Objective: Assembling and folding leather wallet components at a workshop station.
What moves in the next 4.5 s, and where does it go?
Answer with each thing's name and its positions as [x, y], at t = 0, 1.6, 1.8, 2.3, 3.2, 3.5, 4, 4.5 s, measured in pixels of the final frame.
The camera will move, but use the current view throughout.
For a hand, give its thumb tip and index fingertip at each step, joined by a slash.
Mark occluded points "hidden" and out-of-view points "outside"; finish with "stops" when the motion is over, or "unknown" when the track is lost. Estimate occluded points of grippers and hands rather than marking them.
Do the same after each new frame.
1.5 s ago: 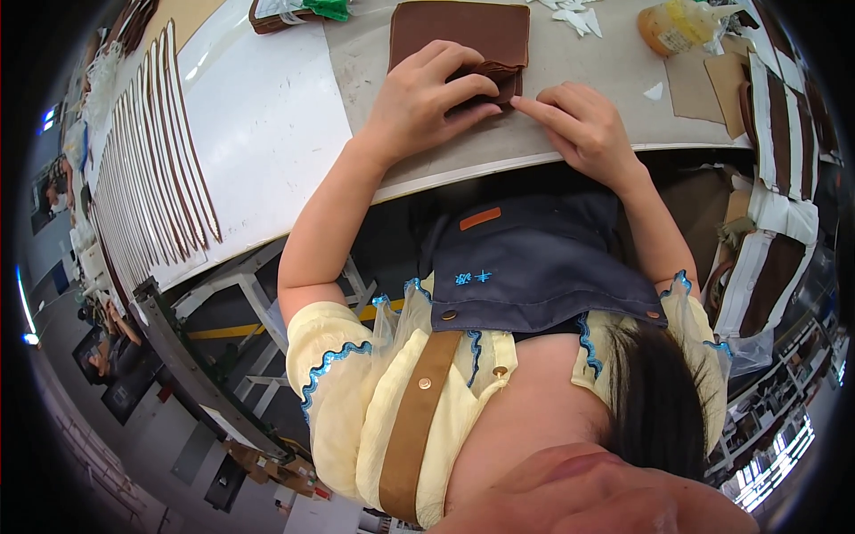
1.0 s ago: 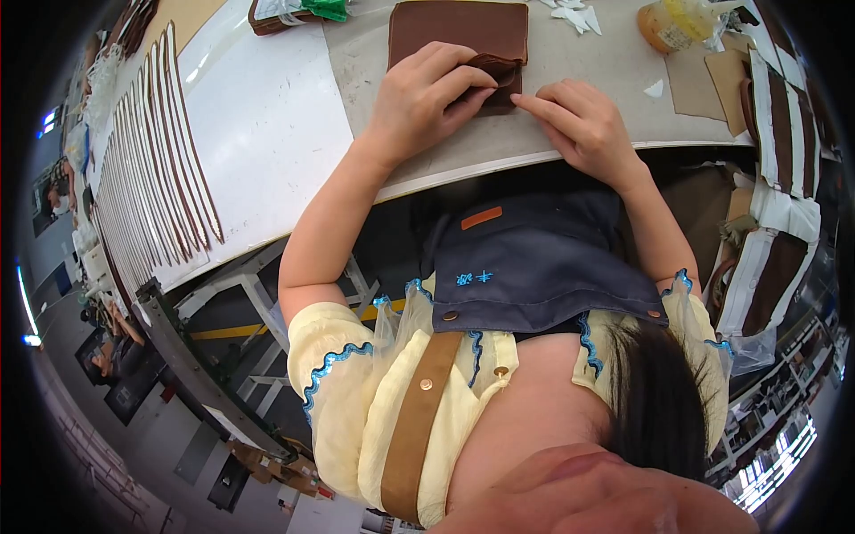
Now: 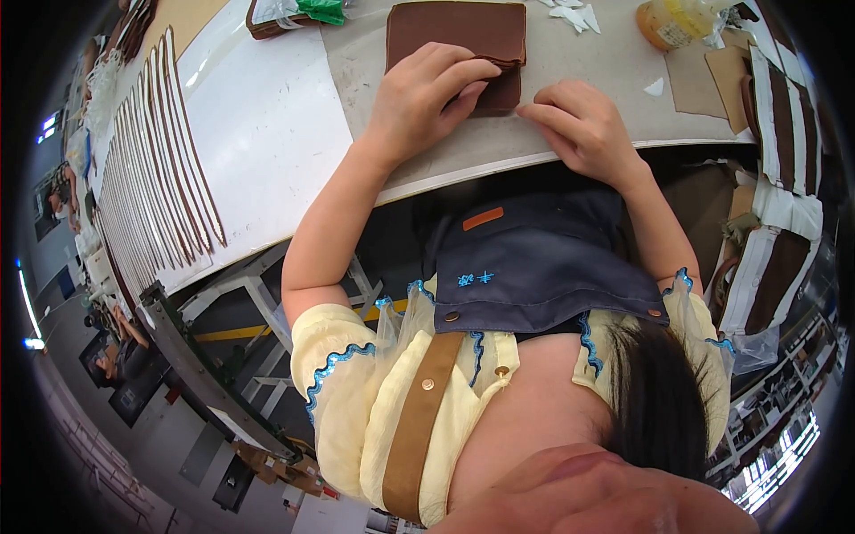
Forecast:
left hand: [477, 86]/[495, 76] [485, 94]/[487, 86] [483, 92]/[486, 82] [479, 81]/[486, 71] [465, 84]/[499, 76] [473, 87]/[496, 78] [481, 96]/[484, 86] [481, 90]/[476, 84]
right hand: [541, 122]/[522, 106] [545, 117]/[516, 90] [544, 116]/[516, 89] [539, 116]/[514, 91] [541, 120]/[529, 108] [541, 122]/[526, 108] [543, 123]/[520, 103] [539, 121]/[516, 100]

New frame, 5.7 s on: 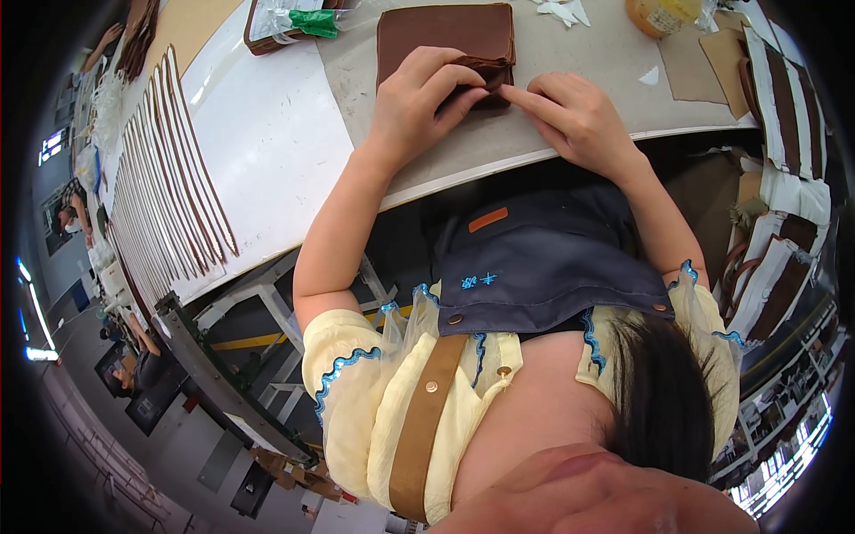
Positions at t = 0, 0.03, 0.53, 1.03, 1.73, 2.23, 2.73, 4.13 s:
left hand: [478, 90]/[475, 78] [478, 92]/[477, 80] [479, 100]/[495, 86] [472, 88]/[481, 79] [478, 97]/[489, 83] [466, 93]/[494, 84] [476, 92]/[479, 83] [459, 92]/[494, 79]
right hand: [534, 114]/[504, 90] [534, 113]/[503, 89] [536, 117]/[522, 103] [536, 116]/[521, 103] [536, 117]/[515, 100] [536, 118]/[514, 102] [535, 116]/[510, 96] [537, 118]/[521, 105]

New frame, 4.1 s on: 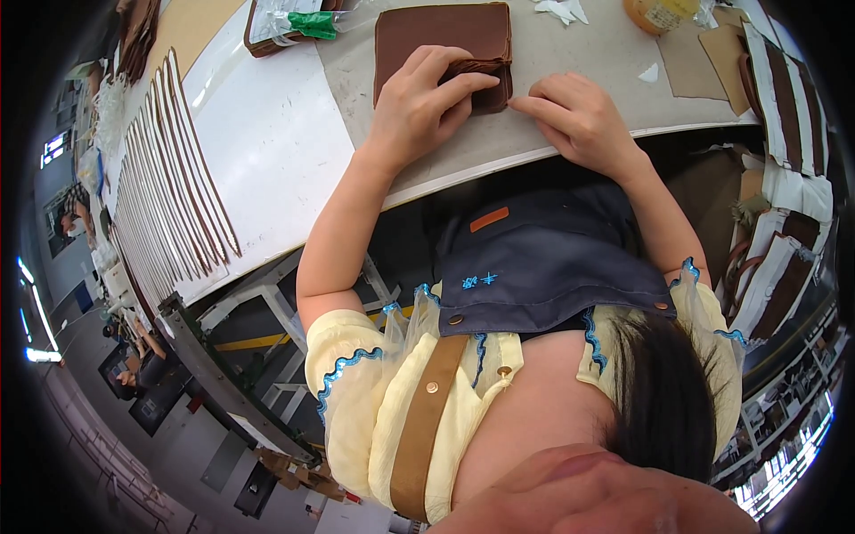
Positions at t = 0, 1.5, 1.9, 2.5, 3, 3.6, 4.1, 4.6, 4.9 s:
left hand: [458, 91]/[493, 78] [469, 86]/[484, 76] [474, 99]/[487, 88] [479, 96]/[482, 87] [477, 90]/[475, 81] [482, 96]/[479, 82] [470, 94]/[489, 84] [472, 91]/[480, 83] [462, 90]/[490, 81]
right hand: [537, 116]/[520, 104] [538, 116]/[522, 105] [536, 114]/[507, 95] [534, 113]/[507, 94] [532, 113]/[507, 94] [533, 111]/[505, 90] [534, 116]/[521, 103] stops

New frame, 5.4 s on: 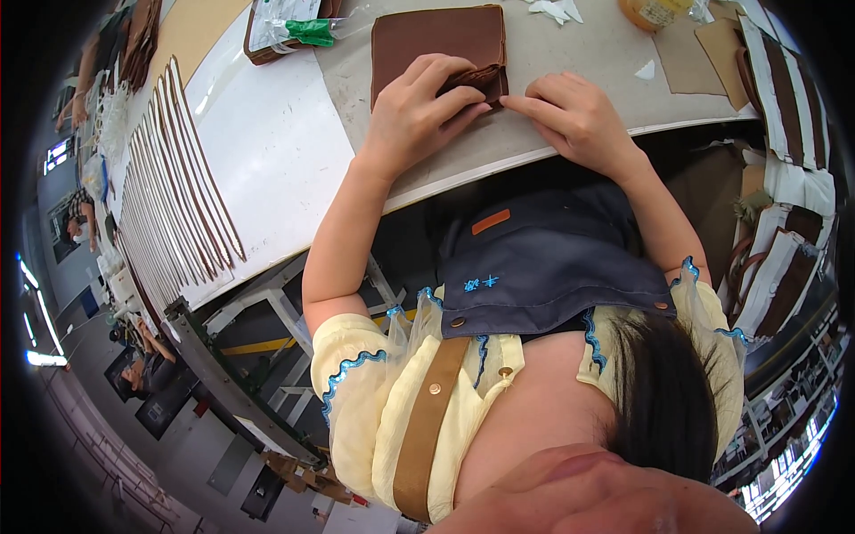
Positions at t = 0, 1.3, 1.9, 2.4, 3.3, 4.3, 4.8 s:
left hand: [481, 104]/[478, 92] [470, 91]/[464, 82] [467, 93]/[486, 85] [458, 95]/[487, 82] [459, 93]/[485, 80] [460, 92]/[485, 83] [474, 105]/[487, 92]

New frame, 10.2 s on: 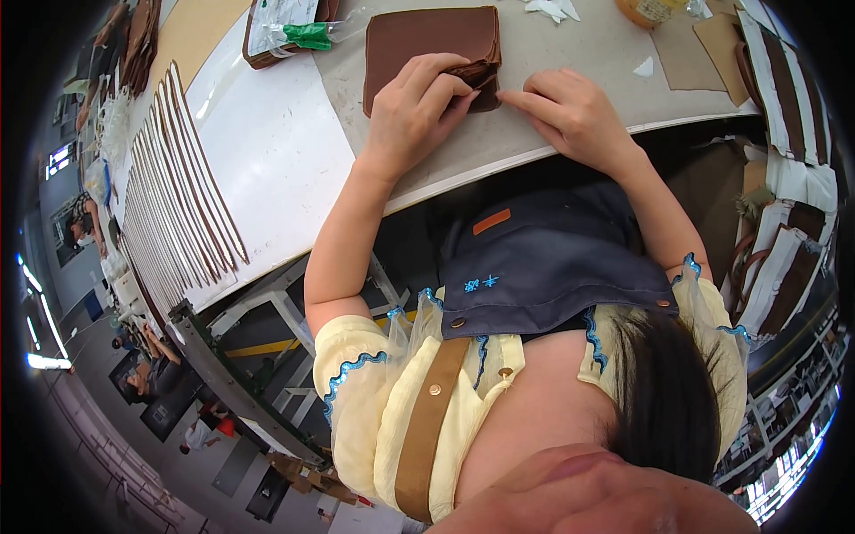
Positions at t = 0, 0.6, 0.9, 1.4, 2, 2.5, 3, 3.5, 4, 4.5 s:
left hand: [467, 91]/[463, 88] [467, 90]/[460, 89] [458, 91]/[467, 83] [459, 102]/[479, 90] [468, 97]/[467, 89] [452, 100]/[479, 91] [473, 105]/[478, 92] [455, 94]/[479, 83] [469, 105]/[477, 90] [480, 108]/[474, 93]

